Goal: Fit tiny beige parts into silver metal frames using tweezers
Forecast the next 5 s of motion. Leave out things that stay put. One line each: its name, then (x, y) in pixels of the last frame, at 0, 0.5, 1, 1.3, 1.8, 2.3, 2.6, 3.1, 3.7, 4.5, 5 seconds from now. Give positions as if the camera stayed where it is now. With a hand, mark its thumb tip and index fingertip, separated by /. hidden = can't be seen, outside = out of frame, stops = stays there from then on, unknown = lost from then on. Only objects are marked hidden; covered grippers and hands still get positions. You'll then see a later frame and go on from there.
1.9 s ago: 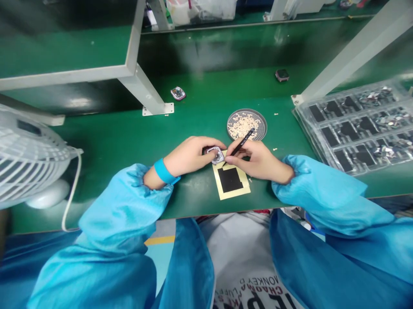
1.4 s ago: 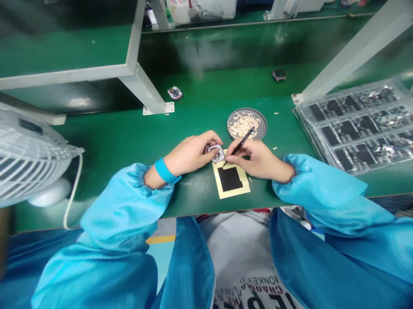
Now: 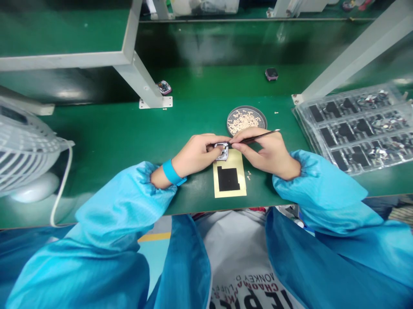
black tweezers: (254, 138) (258, 133) (258, 133) (261, 129) (334, 115) outside (351, 69) (242, 135) (263, 119) (254, 121) (251, 119)
pink and silver watch frame: (221, 152) (223, 149) (222, 148) (221, 146) (218, 140) (219, 139) (222, 143) (225, 155) (223, 142) (225, 132) (225, 133)
small circuit board module: hidden hidden hidden hidden hidden hidden (327, 88) (234, 141) (236, 130) (227, 129) (226, 131)
left hand: (222, 148)/(232, 141) (222, 152)/(234, 139) (224, 148)/(233, 137) (222, 147)/(230, 135) (225, 142)/(222, 134) (227, 139)/(222, 133) (230, 140)/(226, 135) (235, 149)/(232, 148) (220, 133)/(227, 133) (229, 144)/(225, 118) (229, 142)/(225, 119)
right hand: (235, 148)/(232, 145) (233, 151)/(236, 142) (238, 147)/(239, 144) (241, 145)/(243, 141) (324, 113)/(320, 113) (379, 92)/(384, 94) (322, 85)/(330, 86) (231, 148)/(224, 132) (241, 128)/(244, 129) (232, 129)/(232, 135) (231, 129)/(235, 138)

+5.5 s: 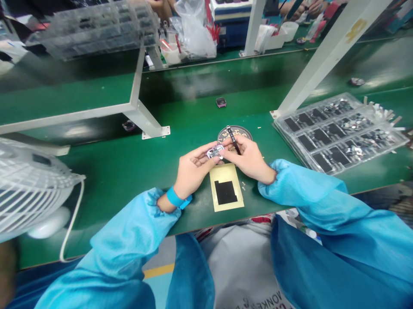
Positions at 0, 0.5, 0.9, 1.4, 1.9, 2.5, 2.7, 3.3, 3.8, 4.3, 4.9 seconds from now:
black tweezers: (234, 141) (233, 140) (231, 143) (228, 140) (231, 153) (243, 133) (243, 130) (241, 137) (230, 157) (230, 159) (240, 151)
pink and silver watch frame: (216, 154) (219, 155) (219, 154) (219, 154) (215, 156) (202, 123) (196, 122) (170, 115) stops
pink and silver watch frame: (221, 103) (221, 103) (221, 103) (221, 103) (221, 103) (221, 103) (221, 103) (219, 143) (206, 155) (207, 170) (209, 168)
small circuit board module: (216, 152) (219, 155) (219, 154) (219, 153) (215, 155) (202, 123) (196, 121) (170, 115) stops
left hand: (221, 160)/(218, 142) (216, 154)/(220, 146) (220, 159)/(221, 148) (221, 156)/(220, 149) (214, 159)/(218, 148) (199, 125)/(201, 119) (201, 110)/(197, 100) (209, 135)/(215, 144) (215, 153)/(216, 154) (218, 171)/(220, 169) (215, 170)/(219, 166)
right hand: (218, 154)/(223, 146) (217, 155)/(222, 151) (213, 156)/(222, 155) (211, 155)/(223, 154) (220, 155)/(219, 153) (236, 137)/(235, 137) (241, 132)/(240, 134) (231, 142)/(232, 145) (221, 167)/(224, 162) (223, 171)/(222, 167) (229, 163)/(227, 159)

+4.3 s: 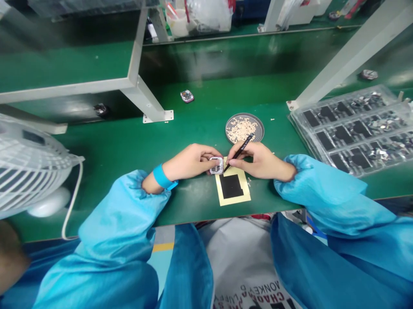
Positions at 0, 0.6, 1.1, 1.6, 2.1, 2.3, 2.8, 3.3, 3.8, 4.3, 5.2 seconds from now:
black tweezers: (238, 153) (252, 145) (250, 151) (245, 148) (243, 147) (248, 145) (392, 82) (381, 82) (258, 122) (251, 132) (245, 138)
pink and silver watch frame: (216, 165) (217, 163) (217, 163) (218, 163) (218, 165) (222, 165) (224, 159) (229, 167) (220, 158) (229, 162) (226, 147)
small circuit board module: hidden hidden hidden hidden hidden hidden hidden hidden (240, 128) (234, 137) (222, 145)
left hand: (224, 165)/(226, 162) (221, 163)/(224, 158) (221, 162)/(224, 158) (217, 167)/(225, 158) (219, 167)/(226, 159) (220, 169)/(225, 158) (227, 157)/(223, 151) (232, 160)/(228, 157) (224, 143)/(220, 149) (228, 150)/(227, 139) (217, 153)/(224, 134)
right hand: (229, 165)/(229, 160) (238, 157)/(236, 152) (236, 160)/(231, 157) (233, 159)/(231, 156) (236, 158)/(235, 156) (241, 148)/(240, 154) (371, 95)/(372, 97) (363, 100)/(375, 87) (241, 136)/(245, 130) (233, 141)/(236, 139) (227, 150)/(230, 153)

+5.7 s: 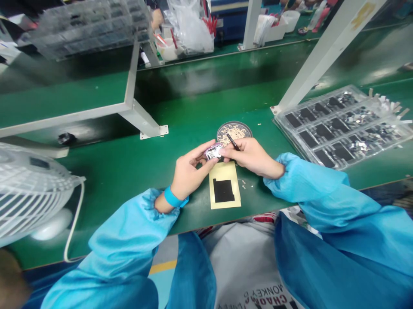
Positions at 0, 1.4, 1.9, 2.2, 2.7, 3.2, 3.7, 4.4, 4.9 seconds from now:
black tweezers: (233, 142) (232, 145) (232, 140) (229, 139) (230, 142) (228, 140) (235, 137) (227, 154) (248, 123)
pink and silver watch frame: (214, 154) (217, 154) (214, 152) (213, 151) (212, 151) (210, 153) (213, 155) (210, 158) (199, 136)
small circuit board module: (214, 152) (217, 154) (214, 152) (213, 150) (212, 151) (210, 152) (213, 155) (210, 157) (199, 135)
left hand: (217, 161)/(214, 140) (221, 161)/(219, 146) (220, 157)/(218, 147) (220, 154)/(218, 145) (217, 156)/(216, 143) (218, 155)/(216, 146) (217, 157)/(218, 149) (216, 160)/(219, 151) (201, 136)/(202, 127)
right hand: (217, 151)/(223, 158) (213, 158)/(219, 155) (210, 153)/(224, 150) (210, 152)/(223, 148) (210, 153)/(220, 153) (211, 152)/(224, 153) (224, 143)/(224, 145) (220, 158)/(218, 156) (243, 126)/(241, 128)

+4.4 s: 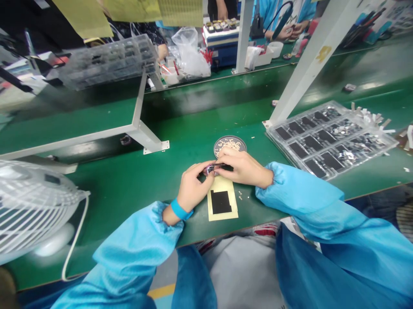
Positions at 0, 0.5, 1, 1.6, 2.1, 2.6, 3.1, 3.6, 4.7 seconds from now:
black tweezers: (223, 167) (242, 137) (247, 143) (255, 124) (228, 159) (222, 171) (223, 172) (229, 163) (226, 171)
pink and silver watch frame: (210, 170) (199, 149) (183, 118) stops
pink and silver watch frame: (275, 102) (275, 102) (275, 102) (262, 106) (205, 166) (205, 190) stops
small circuit board module: (210, 169) (199, 148) (183, 117) stops
left hand: (213, 172)/(216, 163) (200, 150)/(201, 142) (246, 110)/(243, 111) (260, 115)/(259, 106) (206, 155)/(208, 154) (210, 188)/(214, 184) (207, 187)/(214, 183) (207, 186)/(215, 180) (208, 186)/(215, 179)
right hand: (217, 170)/(215, 169) (237, 140)/(236, 142) (238, 140)/(243, 144) (251, 129)/(246, 140) (222, 163)/(223, 161) (215, 175)/(220, 174) (215, 181)/(219, 175) (219, 176)/(223, 169) (215, 183)/(218, 178)

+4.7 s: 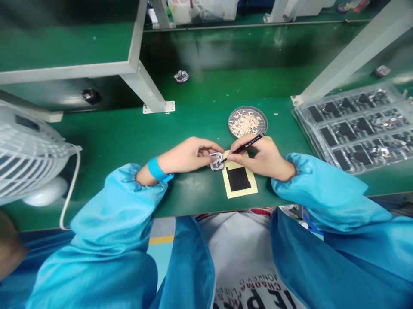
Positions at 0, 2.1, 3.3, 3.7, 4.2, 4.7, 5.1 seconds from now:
black tweezers: (244, 147) outside (247, 130) (245, 129) (245, 128) (244, 131) (238, 131)
pink and silver watch frame: (216, 160) (224, 154) (227, 137) stops
small circuit board module: hidden (390, 69) (225, 137) stops
left hand: (217, 160)/(225, 154) (229, 151)/(224, 149) (224, 143)/(224, 128) (227, 148)/(225, 128) (229, 147)/(224, 127) (230, 148)/(226, 129) (229, 147)/(228, 131)
right hand: (229, 159)/(231, 153) (398, 60)/(404, 69) (227, 141)/(231, 144) (228, 139)/(235, 147) (227, 144)/(233, 133) (226, 145)/(231, 134) (222, 146)/(225, 142)

